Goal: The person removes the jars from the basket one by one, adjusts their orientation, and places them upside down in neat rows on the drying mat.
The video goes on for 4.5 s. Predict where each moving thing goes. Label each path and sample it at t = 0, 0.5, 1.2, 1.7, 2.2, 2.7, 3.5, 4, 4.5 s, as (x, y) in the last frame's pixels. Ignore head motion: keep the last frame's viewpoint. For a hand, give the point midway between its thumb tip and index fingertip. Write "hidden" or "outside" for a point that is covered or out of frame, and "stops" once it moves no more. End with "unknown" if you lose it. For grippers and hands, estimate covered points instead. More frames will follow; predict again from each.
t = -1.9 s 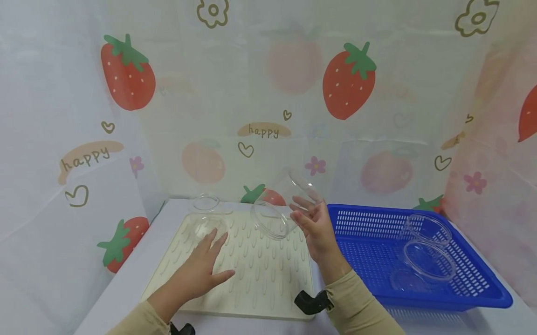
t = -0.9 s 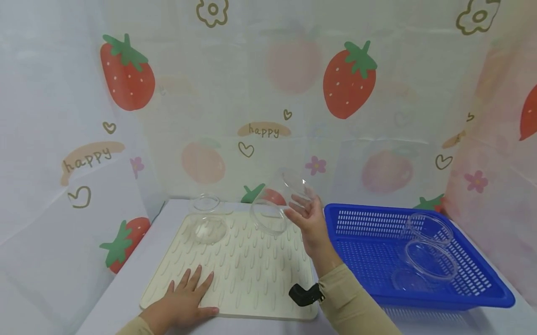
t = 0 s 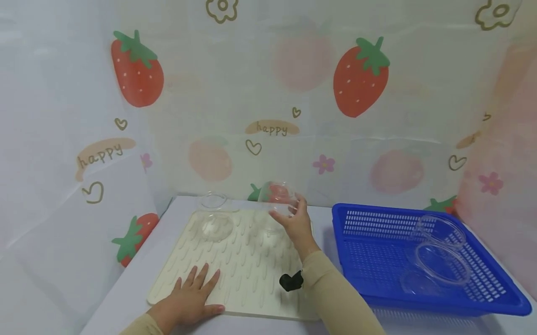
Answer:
clear plastic jar: (276, 207) (273, 214) (274, 218) stops
right hand: (278, 199) (275, 205) (277, 213) (281, 203) (292, 184) (320, 177) (400, 197) (431, 224) (434, 241)

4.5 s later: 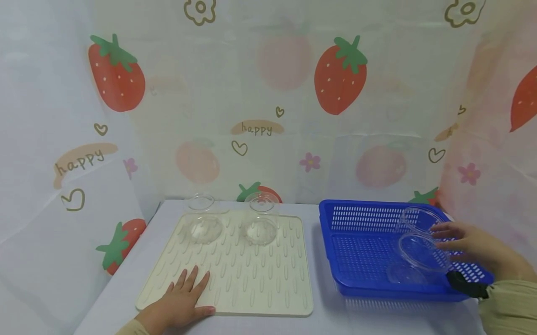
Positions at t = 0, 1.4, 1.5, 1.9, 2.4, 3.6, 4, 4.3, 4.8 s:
clear plastic jar: (416, 260) (362, 254) (361, 254) (360, 253) (358, 251) (352, 243) (351, 238) stops
right hand: (416, 233) (368, 232) (367, 232) (365, 235) (360, 233) (352, 233) (349, 225) stops

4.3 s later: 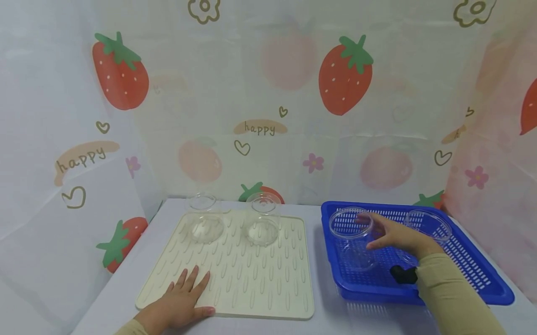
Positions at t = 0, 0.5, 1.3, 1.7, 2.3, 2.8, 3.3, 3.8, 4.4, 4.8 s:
clear plastic jar: (354, 239) (353, 239) (356, 234) (362, 222) (365, 210) (356, 202) (331, 201) (295, 216) (282, 233) (278, 232)
right hand: (351, 226) (349, 226) (352, 221) (358, 212) (360, 202) (352, 196) (328, 196) (296, 210) (286, 227) (284, 229)

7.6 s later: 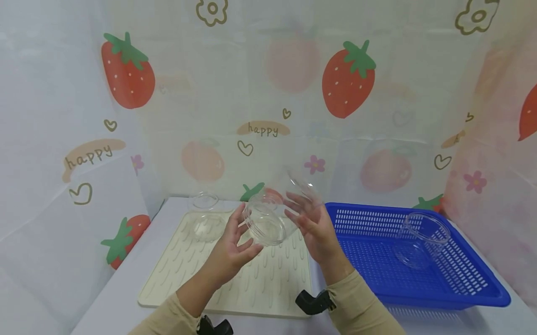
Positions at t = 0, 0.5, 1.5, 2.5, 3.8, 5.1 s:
clear plastic jar: (282, 208) (269, 204) (223, 215) (188, 249) (191, 255) (191, 255)
left hand: (251, 219) (242, 237) (232, 285) unknown
right hand: (293, 196) (277, 193) (229, 205) (195, 233) (205, 229) (288, 194)

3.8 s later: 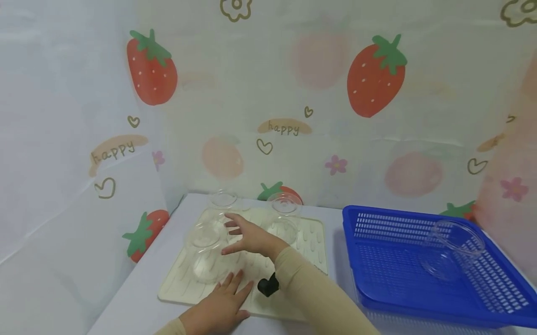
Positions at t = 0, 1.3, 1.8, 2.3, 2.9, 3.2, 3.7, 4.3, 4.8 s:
clear plastic jar: (451, 249) (451, 249) (451, 249) (451, 249) (451, 249) (450, 249) (437, 248) (410, 245) (386, 241)
right hand: (223, 227) (310, 196) (390, 187) (437, 201) (453, 216) (450, 219) (438, 226) (412, 222) (388, 219)

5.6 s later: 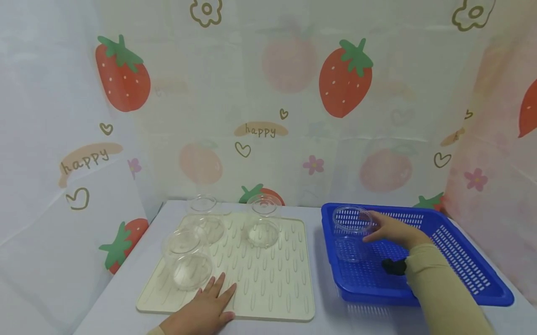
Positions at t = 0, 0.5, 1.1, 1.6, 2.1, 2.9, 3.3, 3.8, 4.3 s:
clear plastic jar: (352, 234) (349, 232) (348, 226) (350, 219) (351, 204) (329, 200) (317, 202) (293, 219) (275, 238)
right hand: (351, 222) (346, 223) (345, 215) (345, 214) (346, 196) (326, 194) (314, 199) (296, 214) (283, 232)

